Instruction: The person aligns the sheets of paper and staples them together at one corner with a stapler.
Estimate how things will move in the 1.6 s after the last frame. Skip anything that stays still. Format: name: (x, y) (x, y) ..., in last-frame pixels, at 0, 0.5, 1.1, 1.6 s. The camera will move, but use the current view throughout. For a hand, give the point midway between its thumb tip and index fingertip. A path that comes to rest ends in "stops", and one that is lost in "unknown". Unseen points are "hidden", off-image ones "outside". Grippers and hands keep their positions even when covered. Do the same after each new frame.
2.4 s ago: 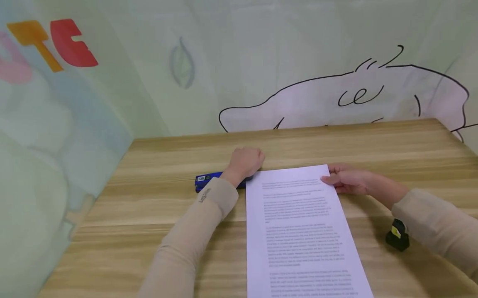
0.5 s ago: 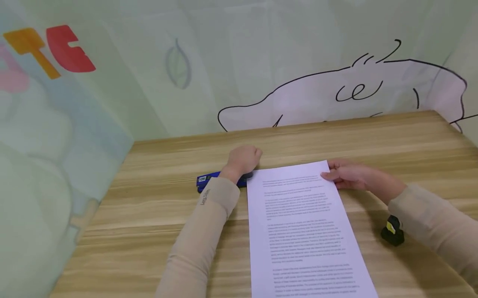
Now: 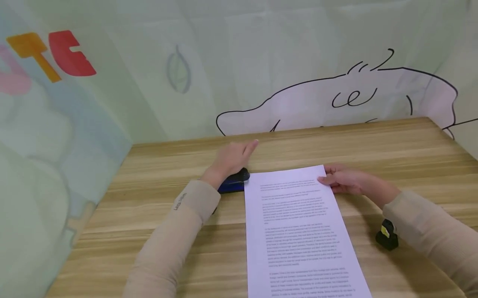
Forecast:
left hand: (245, 151) (231, 171) (227, 175) unknown

